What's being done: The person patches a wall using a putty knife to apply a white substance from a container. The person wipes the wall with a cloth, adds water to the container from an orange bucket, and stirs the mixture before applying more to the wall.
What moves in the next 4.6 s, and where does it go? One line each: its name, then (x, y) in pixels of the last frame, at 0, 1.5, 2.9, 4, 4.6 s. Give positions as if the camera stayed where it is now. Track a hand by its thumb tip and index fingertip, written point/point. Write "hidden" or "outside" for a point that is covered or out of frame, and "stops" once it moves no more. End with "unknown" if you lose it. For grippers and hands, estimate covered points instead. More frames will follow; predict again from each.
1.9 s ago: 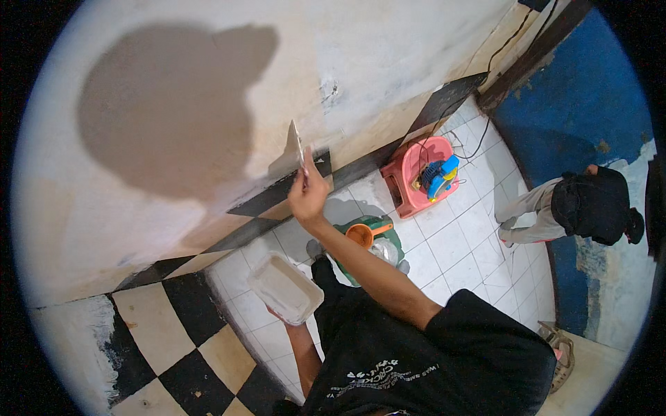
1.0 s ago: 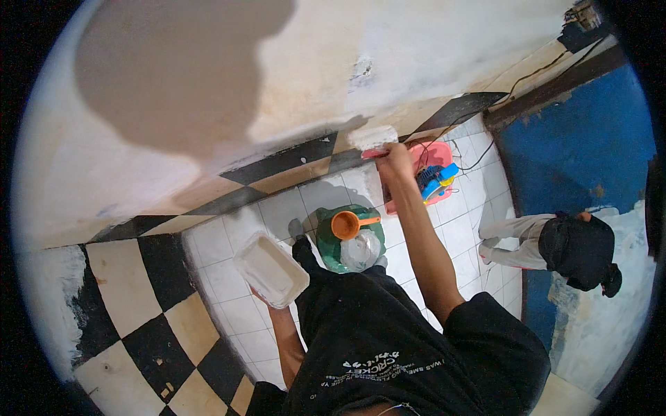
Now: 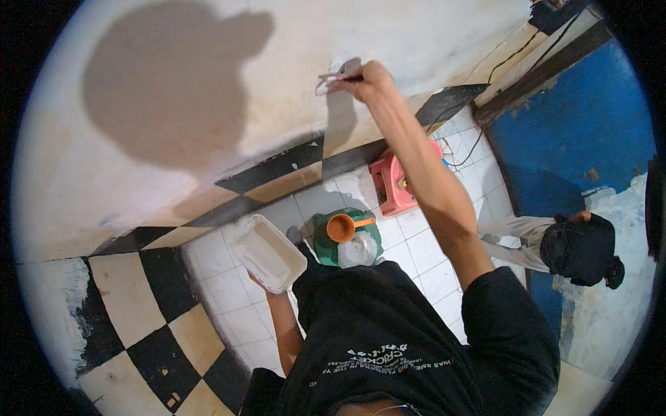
wide putty knife with red handle: (338, 77) (287, 133) (368, 112) (374, 103) (360, 120)
white rectangular putty container: (268, 253) (264, 276) (265, 277) (274, 272) (269, 279)
left hand: (246, 265)/(255, 239) (242, 286)/(252, 255) (245, 287)/(254, 257) (251, 279)/(258, 254) (247, 287)/(258, 259)
right hand: (356, 71)/(347, 69) (290, 158)/(299, 133) (358, 134)/(371, 113) (363, 116)/(364, 110) (346, 143)/(358, 126)

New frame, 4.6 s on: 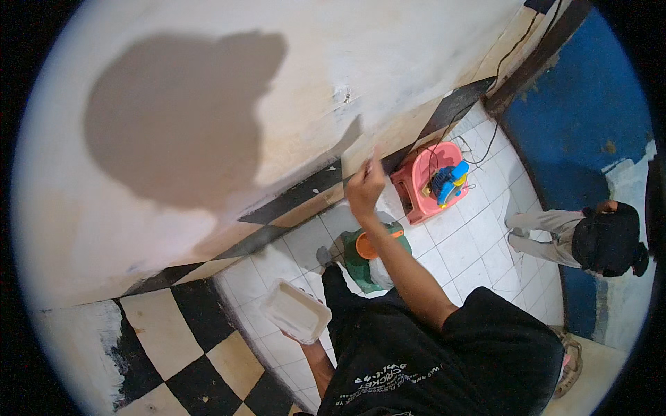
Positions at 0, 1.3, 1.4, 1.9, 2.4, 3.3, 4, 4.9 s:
wide putty knife with red handle: (371, 144) (347, 119) (350, 114) (364, 138) (326, 176) (377, 130) (359, 127) (391, 132)
right hand: (360, 170)/(371, 150) (349, 154)/(359, 127) (344, 149)/(354, 120) (361, 163)/(372, 139) (328, 197)/(329, 182) (390, 118)/(384, 120) (377, 115)/(369, 116) (388, 152)/(390, 141)

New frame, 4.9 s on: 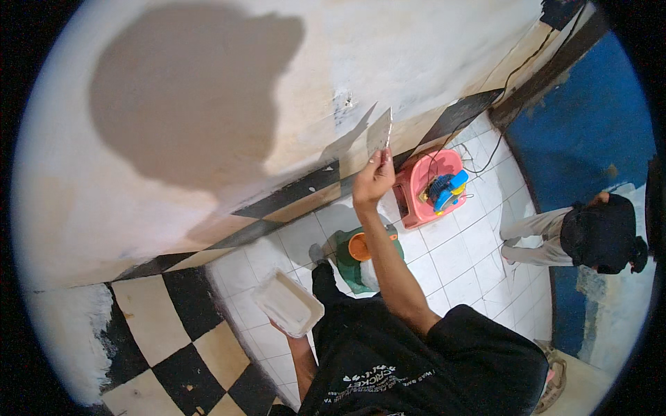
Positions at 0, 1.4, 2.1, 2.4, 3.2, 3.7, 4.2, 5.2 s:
wide putty knife with red handle: (382, 133) (364, 141) (347, 123) (287, 167) (349, 176) (397, 157) (426, 129) (423, 92)
white rectangular putty container: (288, 304) (281, 310) (281, 310) (281, 309) (283, 306) (301, 293) (301, 291) (302, 287)
right hand: (378, 153)/(381, 142) (348, 165)/(364, 145) (337, 149)/(355, 124) (290, 199)/(294, 169) (353, 190)/(352, 180) (403, 158)/(401, 156) (434, 133)/(431, 131) (426, 85)/(423, 82)

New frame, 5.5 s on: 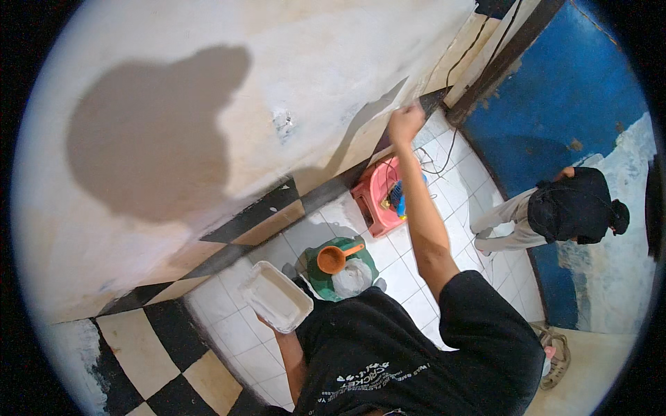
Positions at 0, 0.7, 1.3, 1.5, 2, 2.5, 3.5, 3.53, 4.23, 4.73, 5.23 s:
wide putty knife with red handle: (410, 97) (388, 103) (358, 106) (344, 125) (310, 163) (303, 157) (350, 247) (346, 246) (338, 247) (337, 240) (354, 242)
white rectangular putty container: (277, 296) (270, 323) (266, 320) hidden hidden hidden (313, 251) (318, 249) (331, 251) (331, 243) (331, 243)
right hand: (402, 107)/(406, 106) (373, 115)/(385, 102) (345, 124)/(360, 107) (345, 151)/(354, 129) (308, 184)/(318, 160) (310, 176)/(320, 152) (367, 241)/(367, 230) (362, 241)/(363, 229) (344, 235)/(345, 230) (349, 236)/(350, 230) (370, 238)/(375, 239)

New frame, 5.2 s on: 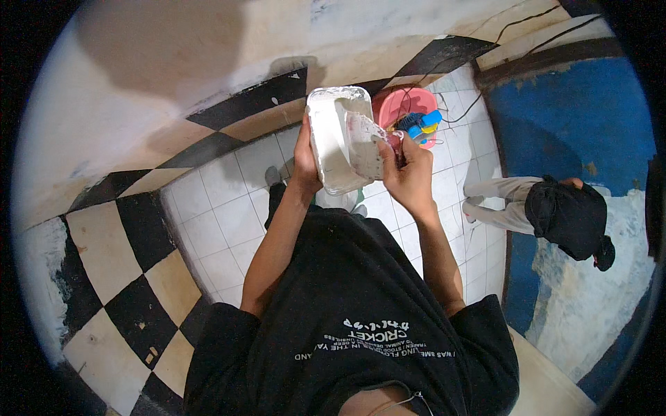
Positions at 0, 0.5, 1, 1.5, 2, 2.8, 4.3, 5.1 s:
wide putty knife with red handle: (367, 145) (372, 141) (367, 138) (343, 146) (338, 150) (350, 165) stops
white rectangular putty container: (340, 139) (348, 143) (335, 135) (340, 139) (336, 153) (344, 171) (339, 174) (335, 169)
left hand: (302, 119)/(332, 105) (314, 116)/(347, 113) (297, 117)/(328, 102) (300, 127)/(325, 113) (303, 139)/(322, 126) (316, 145)/(341, 139) (307, 149)/(333, 143) (301, 147)/(328, 139)
right hand: (387, 145)/(392, 148) (393, 149)/(396, 142) (381, 145)/(390, 145) (357, 159)/(364, 156) (348, 154)/(357, 154) (366, 152)/(366, 156) (360, 158)/(363, 160) (363, 154)/(367, 156)

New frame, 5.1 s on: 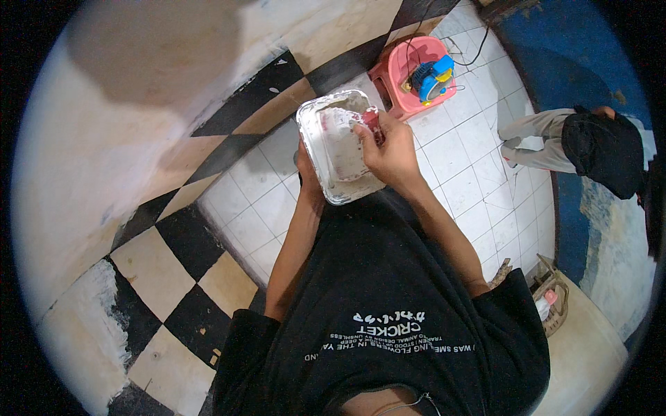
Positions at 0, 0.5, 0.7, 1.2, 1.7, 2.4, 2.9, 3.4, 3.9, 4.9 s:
wide putty knife with red handle: (346, 140) (347, 143) (361, 118) (380, 5) outside outside outside outside (383, 24) outside
white rectangular putty container: (340, 147) (348, 145) (340, 142) (295, 158) (283, 172) (276, 184) (271, 193) (267, 196) (270, 191) hidden
left hand: (298, 134)/(325, 118) (306, 127)/(336, 116) (299, 129)/(325, 115) (261, 164)/(279, 141) (254, 183)/(265, 161) unknown
right hand: (361, 126)/(366, 127) (362, 124)/(361, 129) (382, 103)/(372, 104) (399, 9)/(390, 8) outside outside outside outside (395, 24)/(392, 23) outside

